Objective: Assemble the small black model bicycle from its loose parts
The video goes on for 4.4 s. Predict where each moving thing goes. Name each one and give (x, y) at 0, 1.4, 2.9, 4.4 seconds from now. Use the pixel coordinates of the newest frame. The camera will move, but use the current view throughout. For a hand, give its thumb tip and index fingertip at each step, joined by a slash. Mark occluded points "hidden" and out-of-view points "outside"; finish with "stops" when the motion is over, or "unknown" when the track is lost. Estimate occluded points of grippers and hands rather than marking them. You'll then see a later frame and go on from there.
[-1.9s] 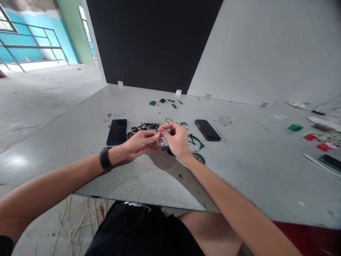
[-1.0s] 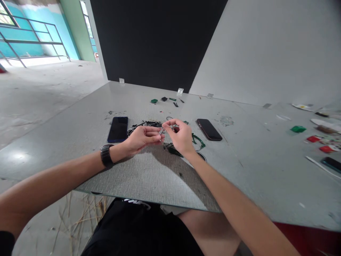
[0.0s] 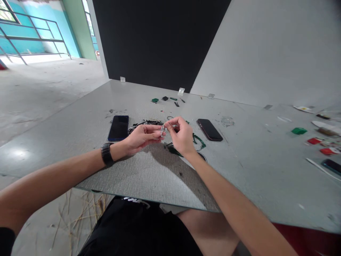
small silver handlebar: (163, 131) (162, 131) (160, 133) (155, 126)
left hand: (163, 133)/(165, 129) (164, 135)/(165, 131) (161, 136)/(163, 136) (158, 125)/(158, 127)
right hand: (165, 122)/(167, 125) (164, 123)/(164, 124) (159, 128)/(158, 129) (171, 134)/(170, 136)

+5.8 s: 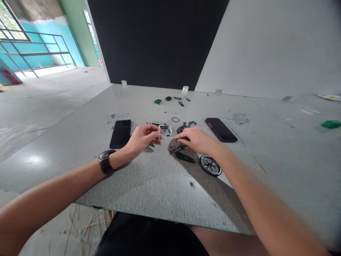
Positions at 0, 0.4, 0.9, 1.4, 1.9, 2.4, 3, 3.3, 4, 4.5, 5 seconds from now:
small black screwdriver: hidden hidden hidden (180, 138) (180, 138) (180, 138) (178, 132) (174, 133) (173, 134) (174, 132) (173, 131)
right hand: (178, 140)/(173, 142) (180, 140)/(173, 143) (181, 139)/(174, 141) (179, 137)/(175, 141) (179, 138)/(175, 142) (178, 139)/(175, 142) (172, 133)/(168, 134) (169, 133)/(164, 134) (167, 135)/(166, 137) (169, 133)/(167, 135) (172, 131)/(170, 131)

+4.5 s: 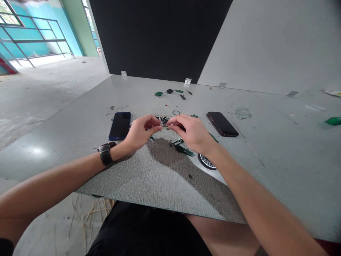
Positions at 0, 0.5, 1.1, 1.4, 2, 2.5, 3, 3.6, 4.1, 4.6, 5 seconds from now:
small black screwdriver: (175, 125) (175, 123) (174, 123) (175, 124) (173, 126) (172, 129) (171, 127) (174, 129) (172, 129) (185, 120) (175, 128)
right hand: (170, 125)/(168, 128) (173, 123)/(171, 124) (170, 125)/(171, 124) (171, 123)/(174, 124) (169, 126)/(173, 126) (169, 130)/(170, 134) (165, 125)/(171, 130) (166, 127)/(168, 132) (163, 125)/(169, 131) (181, 118)/(177, 122) (176, 129)/(173, 127)

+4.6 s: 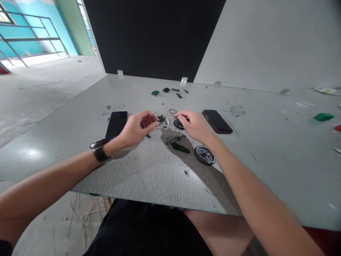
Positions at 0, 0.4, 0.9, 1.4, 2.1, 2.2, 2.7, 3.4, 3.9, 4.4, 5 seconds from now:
small silver handlebar: (157, 120) (157, 121) (158, 123) (159, 125) (162, 125) (162, 125) (161, 124) (161, 124) (161, 124) (163, 128) (162, 127)
small black screwdriver: (180, 117) (171, 125) (166, 128) stops
left hand: (159, 124)/(156, 121) (158, 125)/(158, 123) (158, 125)/(158, 125) (159, 126)/(159, 128) (161, 127)/(160, 128) (162, 128)/(160, 129) (160, 126)/(158, 127) (159, 126)/(157, 127) (160, 127)/(157, 129) (165, 131)/(160, 134) (164, 129)/(161, 132)
right hand: (177, 116)/(173, 120) (173, 127)/(170, 125) (192, 117)/(186, 116) (195, 121)/(191, 121) (195, 121)/(195, 122) (197, 120)/(195, 121) (167, 122)/(164, 122) (165, 124)/(161, 123) (165, 126)/(159, 121) (165, 128)/(159, 127) (189, 115)/(182, 111)

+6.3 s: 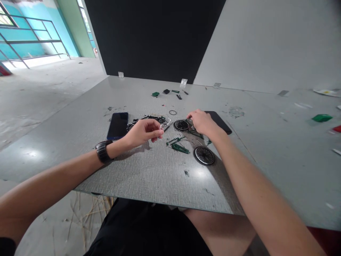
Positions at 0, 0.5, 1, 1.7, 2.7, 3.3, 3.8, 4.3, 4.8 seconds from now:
small silver handlebar: (161, 127) (157, 121) (157, 121) (157, 123) (161, 126) (159, 126) (169, 112) (168, 117) (172, 112)
left hand: (165, 133)/(159, 133) (162, 126)/(162, 124) (162, 125)/(160, 125) (163, 126)/(159, 128) (163, 123)/(161, 129) (159, 119)/(159, 125) (152, 113)/(152, 114) (152, 125)/(151, 116) (154, 130)/(160, 123)
right hand: (192, 119)/(187, 119) (168, 123)/(167, 123) (164, 127)/(161, 126) (165, 134)/(162, 128) (162, 127)/(159, 129) (160, 131)/(159, 130) (170, 116)/(168, 118) (168, 119)/(168, 123) (175, 114)/(171, 113)

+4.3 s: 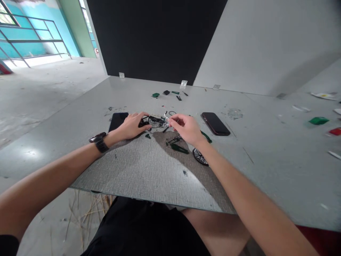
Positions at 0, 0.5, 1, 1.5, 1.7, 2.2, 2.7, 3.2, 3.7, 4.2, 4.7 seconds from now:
small silver handlebar: (167, 117) (171, 113) (173, 109) (172, 113) (169, 116) (168, 118) (169, 118) (174, 109) (171, 112) (169, 115) (168, 118)
black model bicycle frame with wheel: (150, 122) (155, 121) (163, 127) (165, 129) stops
left hand: (152, 125)/(151, 116) (154, 131)/(160, 123) (156, 135)/(167, 130) (158, 136)/(168, 133) (157, 135)/(168, 133) (158, 136)/(168, 133) stops
right hand: (168, 119)/(168, 123) (174, 115)/(171, 114) (178, 112)/(174, 109) (175, 115)/(170, 112) (173, 118)/(168, 115) (169, 122)/(167, 116) (168, 122)/(167, 117) (176, 111)/(173, 111) (173, 116)/(172, 113) (172, 116)/(170, 116) (170, 117)/(170, 116)

